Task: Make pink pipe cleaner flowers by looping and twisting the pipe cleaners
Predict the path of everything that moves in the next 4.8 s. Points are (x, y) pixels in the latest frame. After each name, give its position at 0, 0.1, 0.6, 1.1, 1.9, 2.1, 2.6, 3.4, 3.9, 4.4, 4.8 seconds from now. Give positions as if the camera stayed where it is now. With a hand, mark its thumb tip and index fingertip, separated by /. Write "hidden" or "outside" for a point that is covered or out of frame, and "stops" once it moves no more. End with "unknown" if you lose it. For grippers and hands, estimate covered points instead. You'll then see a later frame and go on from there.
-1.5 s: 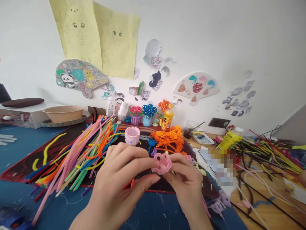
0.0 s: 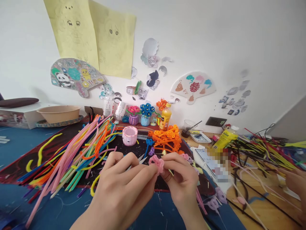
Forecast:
pink pipe cleaner flower: (157, 164) (157, 164) (161, 167) (157, 156) (159, 168) (160, 171) (163, 165) (158, 162) (158, 162) (158, 165) (162, 166)
left hand: (151, 170)/(159, 172) (152, 169)/(159, 171) (157, 171)/(158, 176) (154, 165)/(157, 163) (153, 165)/(157, 171) (152, 164)/(158, 172) (152, 173)/(162, 179) (149, 173)/(161, 172) (151, 167)/(159, 169) (155, 167)/(159, 171) (153, 172)/(157, 159)
right hand: (160, 167)/(154, 170) (160, 166)/(154, 170) (160, 169)/(157, 172) (162, 165)/(154, 163) (159, 167)/(157, 173) (160, 167)/(157, 176) (160, 164)/(160, 167) (157, 170)/(156, 173) (159, 168)/(158, 172) stops

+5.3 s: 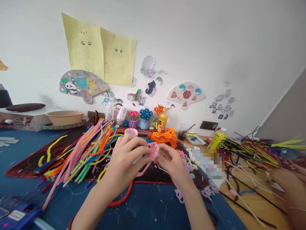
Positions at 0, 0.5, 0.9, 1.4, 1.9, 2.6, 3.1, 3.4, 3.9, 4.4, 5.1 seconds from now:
pink pipe cleaner flower: (153, 151) (153, 158) (155, 150) (154, 146) (152, 145) (155, 147) (156, 149) (156, 153) (155, 154) (156, 156) (156, 157)
left hand: (152, 154)/(153, 156) (154, 157)/(151, 155) (159, 157)/(157, 162) (160, 154)/(159, 155) (156, 150)/(153, 162) (156, 152)/(153, 164) (156, 155)/(160, 156) (154, 155)/(157, 159) (152, 154)/(158, 158) (157, 158)/(158, 163) (160, 159)/(163, 163)
right hand: (154, 154)/(152, 150) (156, 155)/(155, 159) (159, 150)/(158, 150) (157, 151)/(156, 151) (158, 150)/(156, 150) (161, 149)/(159, 150) (156, 155)/(154, 146) (152, 161)/(153, 149) (148, 163)/(154, 145) (151, 162)/(158, 149) (152, 170)/(154, 145)

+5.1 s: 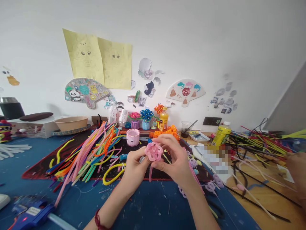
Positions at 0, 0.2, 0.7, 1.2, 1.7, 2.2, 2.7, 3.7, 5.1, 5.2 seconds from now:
pink pipe cleaner flower: (154, 152) (154, 152) (155, 152) (154, 149) (155, 149) (154, 149) (155, 141) (170, 141) (145, 127) (144, 128)
blue lighter: (123, 157) (123, 157) (123, 157) (123, 157) (123, 157) (123, 157) hidden hidden (132, 139) (132, 139)
left hand: (158, 154)/(162, 158) (159, 154)/(163, 157) (159, 155)/(160, 163) (156, 151)/(160, 156) (153, 151)/(154, 160) (151, 152)/(153, 160) (132, 157)/(136, 157) (130, 155)/(133, 155) (135, 138)/(138, 148) (135, 138)/(138, 148)
right hand: (150, 163)/(152, 141) (150, 160)/(153, 142) (152, 156)/(156, 145) (150, 159)/(151, 144) (152, 152)/(152, 150) (152, 150)/(152, 151) (156, 144)/(154, 144) (180, 149)/(176, 146) (151, 114)/(151, 122) (151, 115)/(151, 120)

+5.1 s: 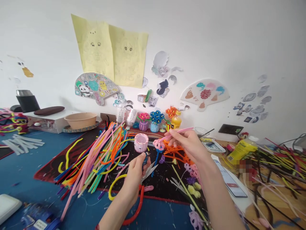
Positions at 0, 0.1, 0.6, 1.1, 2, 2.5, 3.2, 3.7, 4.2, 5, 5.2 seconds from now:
pink pipe cleaner flower: (159, 144) (159, 145) (158, 143) (158, 145) (156, 147) (156, 150) (170, 142) (169, 141) (167, 139) (175, 125) (179, 126)
blue lighter: (145, 160) (145, 161) (143, 160) (143, 160) (150, 162) (139, 159) hidden hidden (131, 172) stops
left hand: (147, 153)/(149, 165) (146, 153)/(148, 164) (145, 154)/(147, 162) (145, 155)/(147, 165) (151, 158)/(153, 170) (144, 153)/(146, 165) (143, 152)/(146, 159) (147, 157)/(150, 148) (172, 138)/(174, 134) (171, 127)/(174, 134) (176, 131)/(176, 139)
right hand: (168, 130)/(166, 136) (169, 131)/(167, 134) (174, 132)/(174, 134) (172, 134)/(174, 135) (168, 135)/(171, 137) (168, 137)/(173, 137) (173, 137)/(179, 133) unknown

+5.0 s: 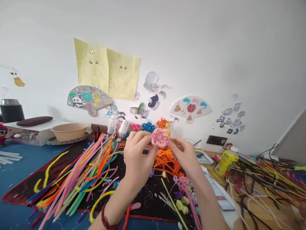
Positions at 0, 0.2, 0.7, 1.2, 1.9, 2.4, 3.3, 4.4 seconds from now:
pink pipe cleaner flower: (161, 138) (163, 139) (172, 143) (175, 143) (172, 134) (172, 134) (167, 138) (167, 139)
left hand: (156, 140)/(158, 146) (160, 143)/(161, 151) (168, 149)/(168, 157) (169, 151)/(170, 154) (171, 146)/(169, 157) (169, 146)/(169, 159) (162, 144)/(164, 146) (162, 145)/(163, 144)
right hand: (166, 143)/(164, 143) (164, 145)/(160, 141) (165, 148)/(165, 147) (170, 150)/(174, 152) (172, 140)/(173, 150) (172, 140)/(168, 150) (167, 147)/(167, 138) (165, 150)/(165, 142)

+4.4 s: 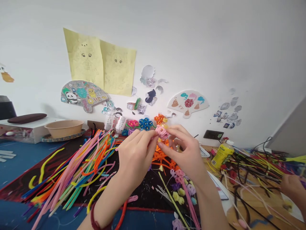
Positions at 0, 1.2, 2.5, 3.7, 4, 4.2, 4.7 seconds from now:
pink pipe cleaner flower: (162, 132) (163, 132) (162, 133) (161, 135) (161, 133) (159, 131) (155, 128)
left hand: (156, 138)/(158, 137) (156, 138)/(157, 138) (154, 136)/(155, 140) (154, 136)/(155, 140) (153, 135)/(155, 139) (152, 136)/(154, 136) (150, 133)/(153, 132)
right hand: (160, 143)/(160, 135) (162, 140)/(162, 136) (160, 145)/(159, 136) (160, 147)/(157, 137) (160, 146)/(157, 134) (160, 144)/(157, 132) (165, 140)/(163, 127)

